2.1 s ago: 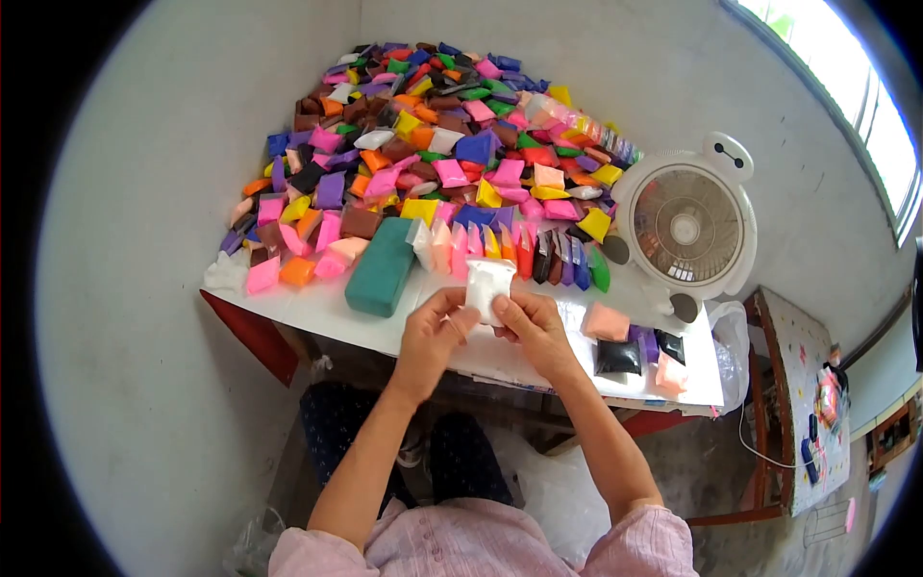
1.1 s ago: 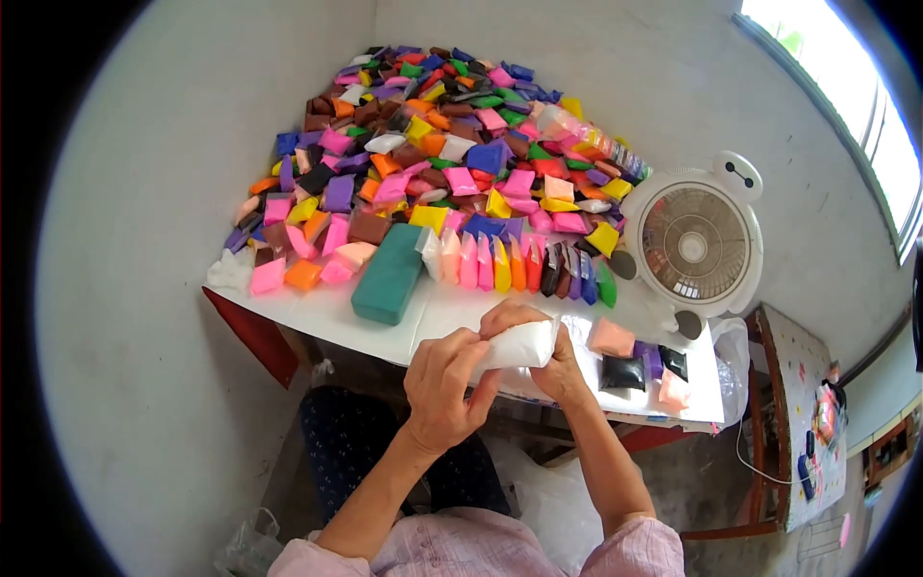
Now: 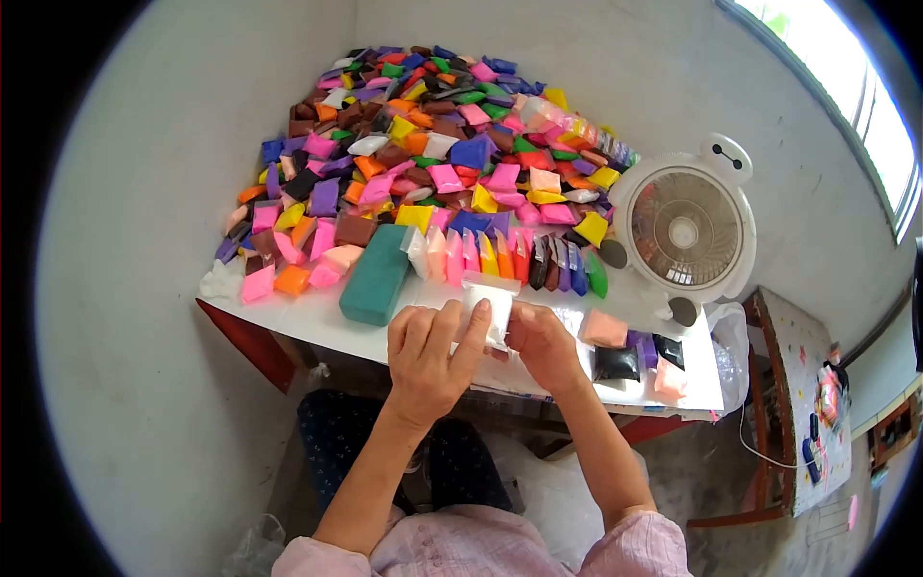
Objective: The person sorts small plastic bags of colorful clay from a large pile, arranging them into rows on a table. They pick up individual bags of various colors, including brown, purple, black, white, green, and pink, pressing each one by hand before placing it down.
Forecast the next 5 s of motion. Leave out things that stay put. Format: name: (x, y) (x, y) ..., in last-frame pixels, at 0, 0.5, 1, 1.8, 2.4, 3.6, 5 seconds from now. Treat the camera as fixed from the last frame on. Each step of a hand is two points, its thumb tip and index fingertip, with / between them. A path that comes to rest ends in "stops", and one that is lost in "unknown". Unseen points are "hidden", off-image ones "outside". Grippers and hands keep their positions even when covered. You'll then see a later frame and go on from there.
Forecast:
white clay bag: (487, 310) (486, 309) (480, 311) (481, 315) (490, 304) (491, 305) (501, 323)
left hand: (471, 335)/(481, 307) (450, 326)/(467, 321) (473, 327)/(479, 317) (479, 329)/(486, 320) (475, 316)/(481, 318) (488, 324)/(489, 323) (484, 308)/(489, 331)
right hand: (526, 306)/(487, 316) (503, 303)/(500, 326) (488, 314)/(485, 322) (485, 321)/(481, 309) (498, 299)/(493, 305) stops

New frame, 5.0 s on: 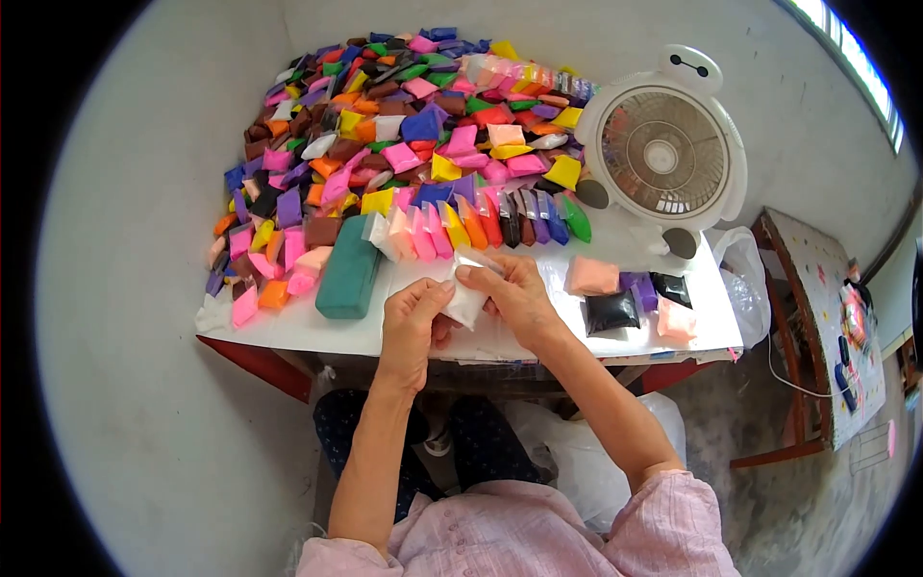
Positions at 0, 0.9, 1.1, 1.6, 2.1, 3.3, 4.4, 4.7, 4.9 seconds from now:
white clay bag: (466, 291) (460, 275) (464, 275) (463, 263) (463, 274) (460, 290) (441, 282) (442, 286) (445, 292)
left hand: (443, 280)/(455, 303) (450, 286)/(456, 284) (454, 286)/(458, 286) (452, 273)/(446, 263) (451, 278)/(453, 275) (456, 295)/(455, 294) (447, 292)/(441, 272) (445, 296)/(440, 270) (451, 301)/(453, 281)
right hand: (461, 270)/(456, 276) (463, 268)/(474, 282) (463, 268)/(463, 276) (464, 275)/(467, 258) (464, 286)/(463, 284) (465, 287)/(481, 291) (457, 287)/(455, 282) stops

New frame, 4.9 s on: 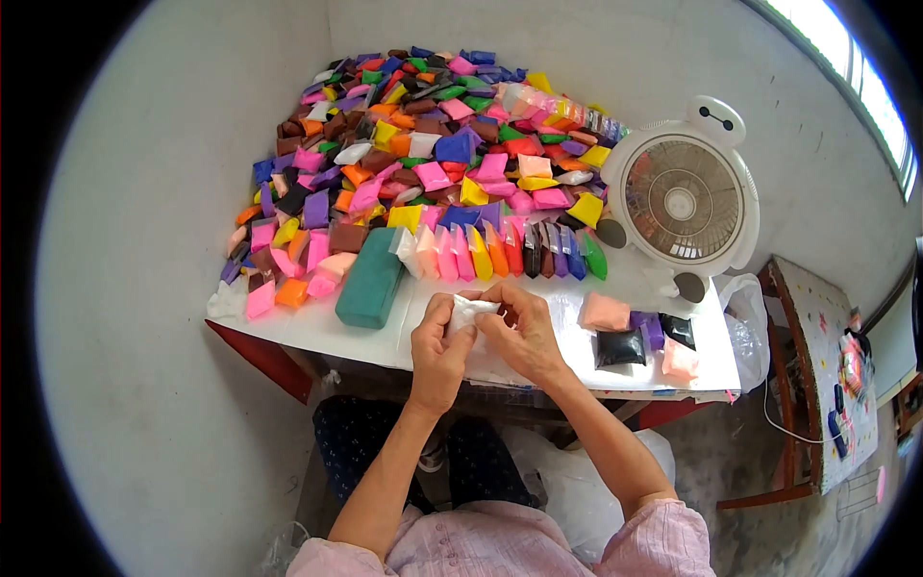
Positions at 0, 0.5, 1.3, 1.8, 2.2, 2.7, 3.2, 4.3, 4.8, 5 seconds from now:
white clay bag: (469, 313) (469, 311) (467, 304) (461, 324) (467, 327) (456, 297) (464, 304) (459, 320) (470, 308) (458, 320)
left hand: (474, 323)/(477, 303) (475, 321)/(478, 301) (460, 309)/(463, 299) (440, 295)/(450, 288) (444, 327)/(460, 290) (447, 315)/(451, 310) (448, 335)/(440, 329) (447, 344)/(447, 346) (449, 320)/(456, 316) (446, 313)/(450, 310)
right hand: (481, 315)/(480, 306) (479, 308)/(485, 309) (469, 315)/(478, 311) (475, 314)/(474, 315) (489, 299)/(479, 319) (471, 309)/(474, 304) (477, 303)/(484, 297) (490, 333)/(498, 331) (501, 336)/(505, 331) (494, 348)/(493, 341)

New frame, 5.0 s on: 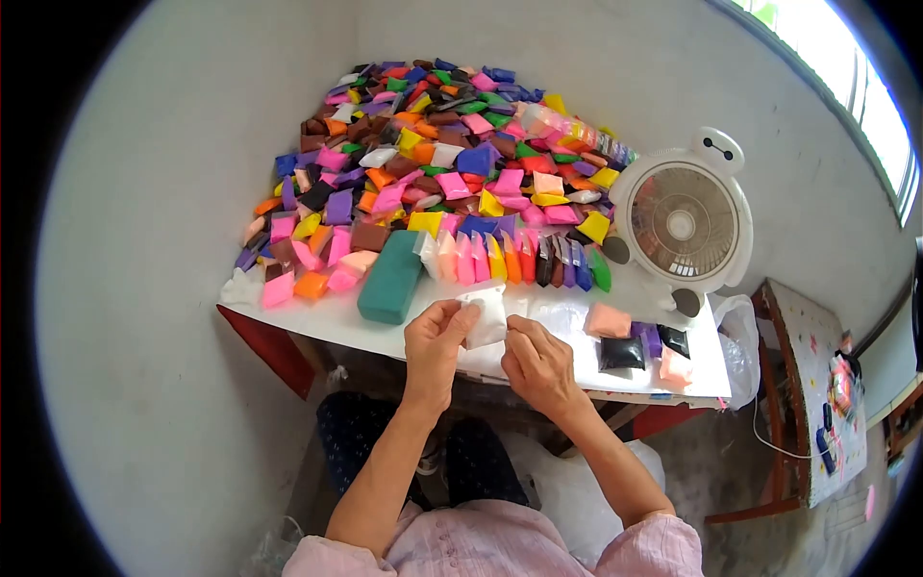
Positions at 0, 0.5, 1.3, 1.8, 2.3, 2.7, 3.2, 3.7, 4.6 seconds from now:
white clay bag: (483, 316) (462, 301) (426, 276) stops
peach clay bag: (358, 261) (358, 261) (358, 261) (358, 261) (358, 261) (365, 256) (357, 243) (396, 277) (481, 329)
left hand: (472, 309)/(474, 307) (462, 315)/(451, 304) (388, 308)/(386, 281) (380, 303)/(368, 281) (338, 287)/(338, 258) (353, 264)/(353, 246) (342, 238)/(341, 235) (354, 270)/(366, 281) (472, 334)/(468, 331)
right hand: (512, 344)/(512, 337) (469, 337)/(486, 303) (421, 307)/(428, 281) (418, 304)/(426, 269) (425, 299)/(433, 277) (429, 296)/(430, 284) (431, 293)/(429, 285) (401, 302)/(412, 287) (477, 319)/(500, 331)

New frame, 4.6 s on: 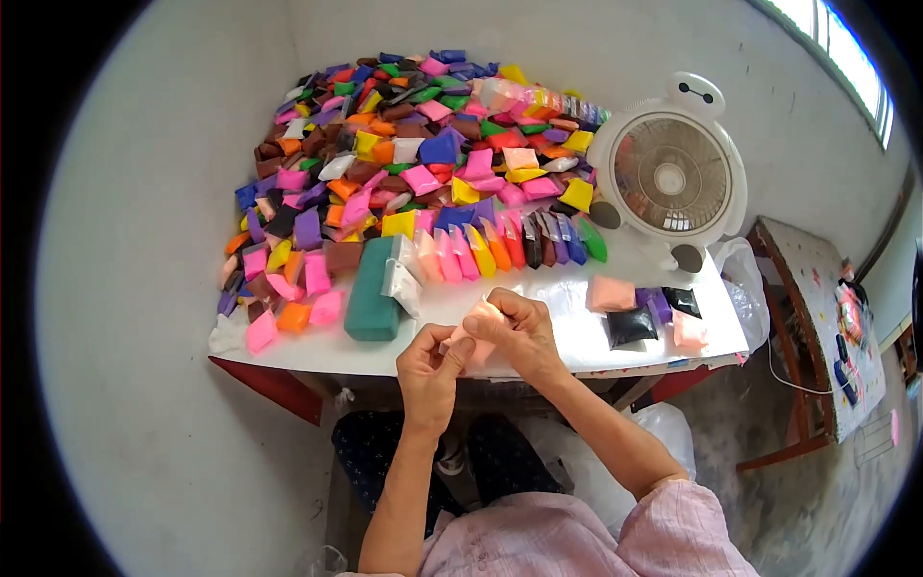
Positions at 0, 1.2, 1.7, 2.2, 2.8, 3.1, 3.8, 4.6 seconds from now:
peach clay bag: (477, 330) (481, 319) (476, 310) (488, 311) (483, 316) (477, 319) (470, 320) (478, 347)
left hand: (469, 339)/(464, 336) (472, 330)/(468, 332) (460, 324)/(460, 331) (475, 323)/(471, 326) (485, 326)/(482, 321) (476, 326)/(473, 322) (451, 308)/(453, 301) (474, 378)/(459, 360)
right hand: (470, 323)/(497, 330) (484, 305)/(492, 328) (463, 320)/(470, 326) (474, 317)/(480, 325) (489, 309)/(493, 321) (476, 319)/(489, 328) (477, 319)/(475, 309) (489, 323)/(505, 328)

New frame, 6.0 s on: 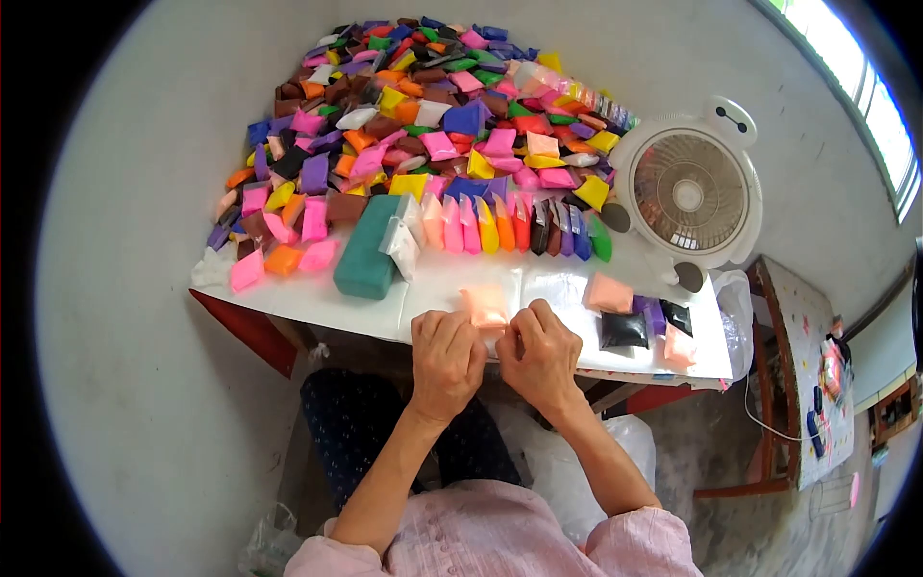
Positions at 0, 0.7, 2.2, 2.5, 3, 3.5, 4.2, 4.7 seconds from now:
peach clay bag: (485, 307) (454, 261) (418, 254) stops
pink clay bag: (280, 229) (280, 229) (280, 229) (280, 229) (280, 229) (279, 218) (368, 248) (471, 277)
left hand: (473, 338)/(474, 333) (401, 315)/(403, 302) (356, 305)/(358, 274) (353, 303)/(346, 274) (261, 250)/(261, 239) (286, 228)/(275, 233) (352, 261)/(370, 245) (469, 291)/(473, 284)
right hand: (510, 330)/(518, 329) (452, 281)/(474, 278) (428, 278)/(444, 272) (455, 287)/(471, 282) (456, 289)/(471, 287) (456, 290)/(470, 288) (453, 275)/(462, 268) (471, 284)/(480, 282)

